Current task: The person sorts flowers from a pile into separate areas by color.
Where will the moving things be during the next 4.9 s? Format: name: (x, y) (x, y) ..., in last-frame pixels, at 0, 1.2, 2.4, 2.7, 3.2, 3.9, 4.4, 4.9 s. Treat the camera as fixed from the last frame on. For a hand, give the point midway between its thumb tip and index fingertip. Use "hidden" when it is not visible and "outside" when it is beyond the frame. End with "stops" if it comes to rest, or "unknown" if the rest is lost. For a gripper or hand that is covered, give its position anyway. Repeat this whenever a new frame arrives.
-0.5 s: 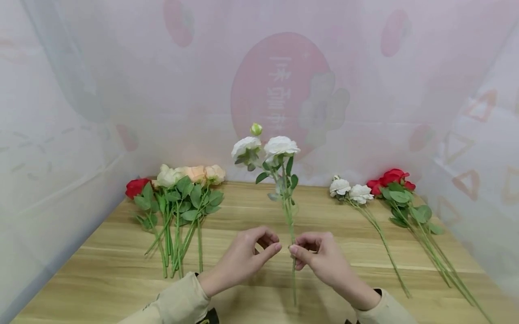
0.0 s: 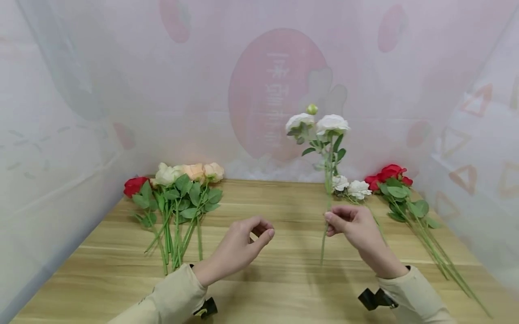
white ranunculus sprig: (328, 164) (369, 189) (362, 187) stops
pale peach rose with few leaves: (204, 200) (204, 200) (204, 200) (204, 200) (202, 199) (206, 188) (218, 178) (241, 181)
left hand: (269, 231) (264, 233) (205, 210) (186, 209) (187, 220) (188, 211) (209, 200) (237, 210)
right hand: (317, 215) (378, 232) (333, 205) (320, 210) (318, 212) (315, 215) (311, 218) (295, 229)

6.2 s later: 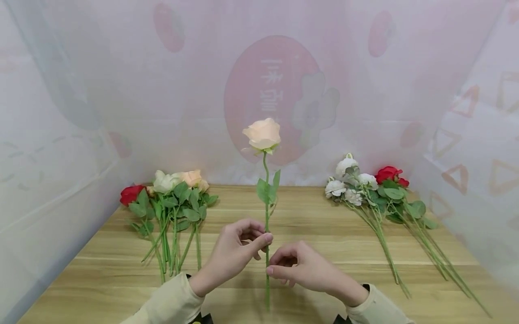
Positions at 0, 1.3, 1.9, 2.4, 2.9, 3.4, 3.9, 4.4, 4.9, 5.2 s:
pale peach rose with few leaves: (267, 198) (266, 208) (299, 206) (317, 214) stops
left hand: (264, 235) (263, 233) (233, 223) (231, 226) (232, 232) (227, 228) (178, 215) (185, 233) (187, 236) (187, 239)
right hand: (260, 270) (269, 270) (309, 246) (330, 248) (325, 246) (314, 239) (305, 240) stops

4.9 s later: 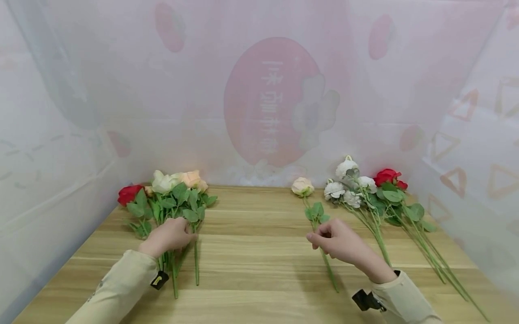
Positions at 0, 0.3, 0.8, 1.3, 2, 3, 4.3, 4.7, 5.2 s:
peach rose with small bud: (194, 207) (195, 207) (197, 207) (203, 196) (205, 182) (248, 196) (276, 220) (299, 204) (308, 202)
left hand: (186, 238) (185, 241) (184, 239) (190, 233) (201, 221) (243, 240) (258, 279) (248, 273) (246, 274)
right hand: (304, 243) (304, 243) (304, 243) (303, 244) (300, 240) (278, 243) (266, 253) (290, 229) (308, 218)

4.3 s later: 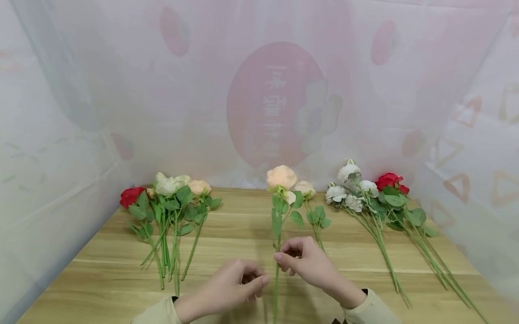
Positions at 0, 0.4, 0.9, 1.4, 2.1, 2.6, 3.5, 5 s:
peach rose with small bud: (279, 225) (301, 209) (311, 207) (309, 215) (303, 220) stops
large leafy peach rose: (200, 221) (200, 221) (200, 221) (200, 221) (200, 221) (200, 221) (202, 220) (230, 220)
left hand: (261, 283) (251, 277) (249, 278) (247, 280) (244, 276) (209, 241) (191, 243) (217, 248)
right hand: (269, 257) (292, 233) (310, 222) (314, 223) (307, 231) (312, 236) (312, 245) (297, 251)

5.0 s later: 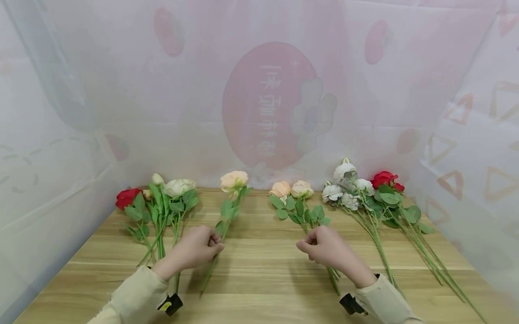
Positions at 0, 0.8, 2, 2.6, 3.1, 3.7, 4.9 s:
large leafy peach rose: (226, 219) (259, 214) (271, 222) (301, 194) (307, 200) (306, 211) (306, 213)
left hand: (214, 248) (246, 259) (257, 272) (252, 271) (248, 271) (247, 272) (175, 228)
right hand: (293, 249) (263, 245) (255, 255) (293, 222) (308, 219) (310, 226) (310, 227)

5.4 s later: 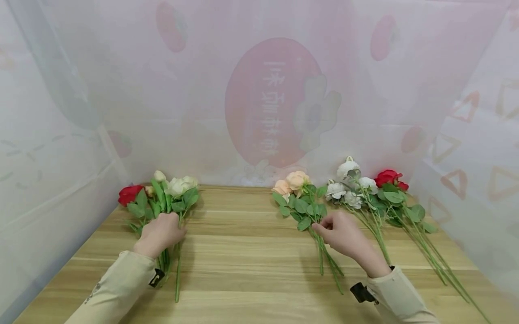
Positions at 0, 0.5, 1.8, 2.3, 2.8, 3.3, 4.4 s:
cream white rose: (182, 213) (181, 215) (198, 199) (213, 190) (234, 203) (245, 207) (263, 212)
left hand: (173, 233) (171, 234) (185, 222) (209, 216) (235, 235) (245, 241) (224, 220)
right hand: (309, 233) (308, 234) (309, 234) (302, 238) (269, 250) (242, 269) (254, 240)

